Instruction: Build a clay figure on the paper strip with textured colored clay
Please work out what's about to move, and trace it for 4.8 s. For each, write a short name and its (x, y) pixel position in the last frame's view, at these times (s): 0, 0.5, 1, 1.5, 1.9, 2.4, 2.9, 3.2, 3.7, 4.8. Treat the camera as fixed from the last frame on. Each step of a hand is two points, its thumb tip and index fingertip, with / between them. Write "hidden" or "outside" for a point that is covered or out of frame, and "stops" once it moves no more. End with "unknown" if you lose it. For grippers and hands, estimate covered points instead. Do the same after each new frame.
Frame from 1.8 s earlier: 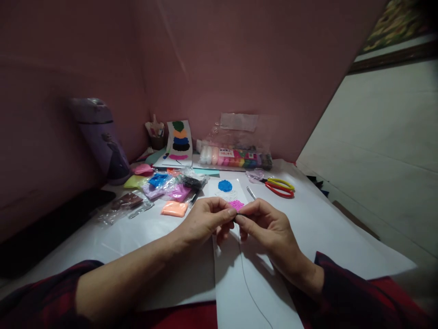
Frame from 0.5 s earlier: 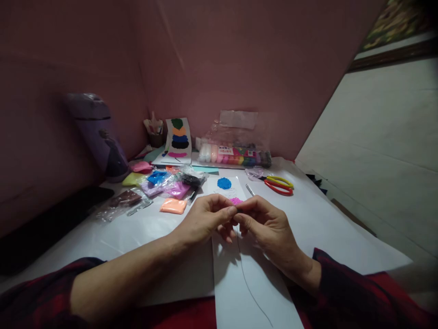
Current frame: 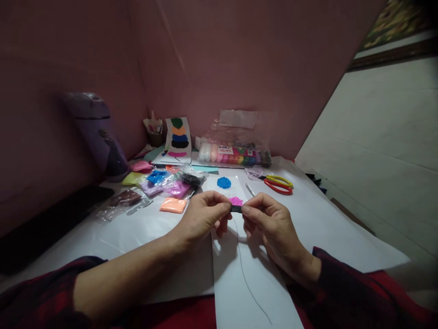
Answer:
small lump of black clay: (236, 209) (236, 210) (234, 214) (238, 208) (236, 207) (234, 211) (234, 214) (235, 212) (238, 201) (235, 212)
left hand: (236, 203)/(229, 206) (238, 206)/(235, 204) (243, 208)/(235, 210) (238, 206)/(232, 209) (239, 208)/(237, 202) (241, 210)/(238, 208) (241, 208)/(237, 211) (240, 213)/(236, 212) (233, 201)/(231, 201) (240, 213)/(235, 210)
right hand: (241, 205)/(249, 211) (239, 202)/(238, 204) (234, 210)/(234, 208) (241, 204)/(248, 209) (240, 201)/(242, 204) (233, 211)/(236, 208) (234, 211)/(237, 212) (236, 210)/(239, 214) (245, 196)/(248, 201) (235, 210)/(237, 211)

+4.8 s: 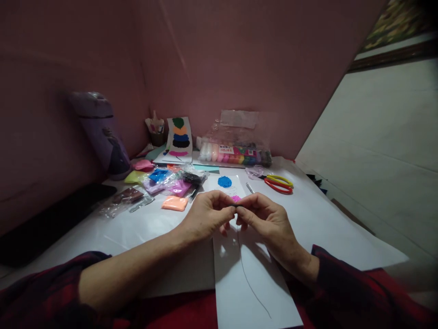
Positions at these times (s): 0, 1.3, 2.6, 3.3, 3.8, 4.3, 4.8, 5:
left hand: (241, 211)/(236, 208) (241, 208)/(236, 208) (238, 209)/(237, 207) (241, 206)/(234, 209) (238, 206)/(233, 205) (240, 213)/(234, 210) (245, 205)/(237, 211) (244, 202)/(234, 211)
right hand: (236, 208)/(238, 209) (235, 207)/(237, 206) (233, 209)/(235, 203) (238, 206)/(241, 210) (242, 199)/(244, 203) (233, 209)/(235, 208) (237, 207)/(236, 206) (233, 214)/(235, 209)

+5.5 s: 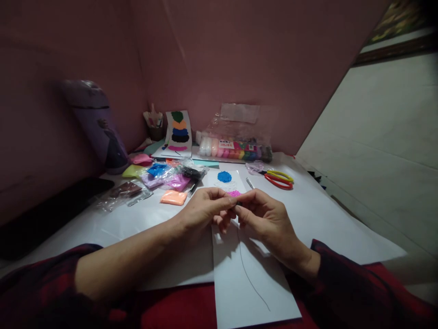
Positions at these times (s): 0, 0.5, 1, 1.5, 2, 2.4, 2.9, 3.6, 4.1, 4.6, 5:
left hand: (241, 199)/(233, 206) (237, 198)/(234, 198) (240, 199)/(233, 197) (242, 199)/(235, 207) (242, 205)/(237, 204) (237, 204)/(239, 203) (241, 203)/(232, 199) (244, 207)/(238, 207) (240, 203)/(233, 204) (237, 200)/(236, 200) (235, 208)/(239, 201)
right hand: (233, 206)/(235, 205) (242, 196)/(246, 198) (237, 198)/(234, 197) (231, 207)/(234, 205) (240, 200)/(244, 204) (239, 195)/(239, 201) (233, 207)/(231, 199) (235, 202)/(235, 198) (232, 207)/(233, 198) (239, 198)/(239, 198) (239, 194)/(235, 198)

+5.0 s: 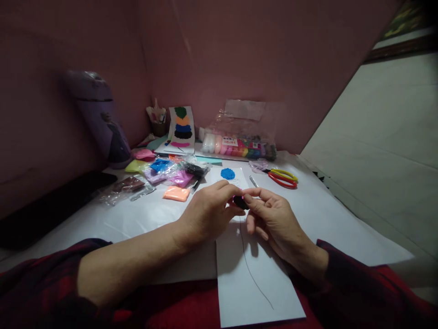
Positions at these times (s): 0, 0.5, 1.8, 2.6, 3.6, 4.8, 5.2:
small lump of black clay: (240, 202) (238, 196) (236, 200) (233, 194) (237, 200) stops
left hand: (239, 206)/(244, 198) (239, 197)/(241, 198) (240, 193)/(237, 192) (232, 192)/(236, 190) (241, 193)/(242, 199) (242, 201)/(240, 191) (237, 202)/(243, 194)
right hand: (244, 191)/(240, 196) (244, 194)/(240, 196) (239, 201)/(243, 205) (243, 203)/(235, 196) (237, 205)/(241, 200) (243, 197)/(239, 197) (243, 197)/(243, 199)

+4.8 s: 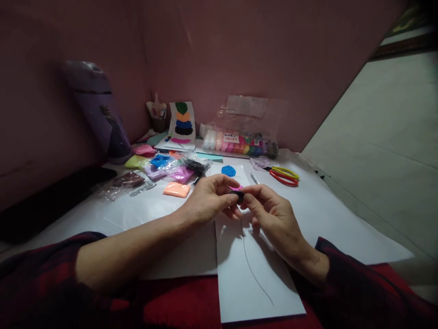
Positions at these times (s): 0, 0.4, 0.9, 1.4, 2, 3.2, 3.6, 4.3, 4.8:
left hand: (243, 198)/(242, 187) (238, 199)/(244, 190) (245, 199)/(243, 191) (242, 191)/(243, 192) (246, 195)/(245, 196) (245, 192)/(240, 196) (237, 195)/(241, 192) (242, 198)/(244, 193) (242, 200)/(245, 188)

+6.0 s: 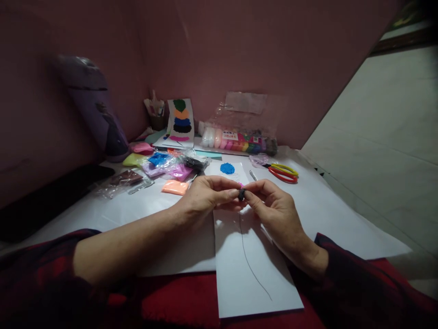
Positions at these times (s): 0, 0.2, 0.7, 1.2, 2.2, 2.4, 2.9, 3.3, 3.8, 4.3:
small lump of black clay: (242, 195) (243, 196) (241, 198) (233, 195) (234, 192) (233, 193) (235, 195) (229, 194) (234, 199) (233, 199)
left hand: (244, 192)/(242, 188) (247, 194)/(243, 189) (248, 194)/(242, 188) (238, 187)/(240, 187) (243, 204)/(242, 188) (244, 203)/(242, 189) (238, 192)/(241, 191) (252, 199)/(239, 198) (237, 197)/(242, 192) (242, 190)/(242, 195)

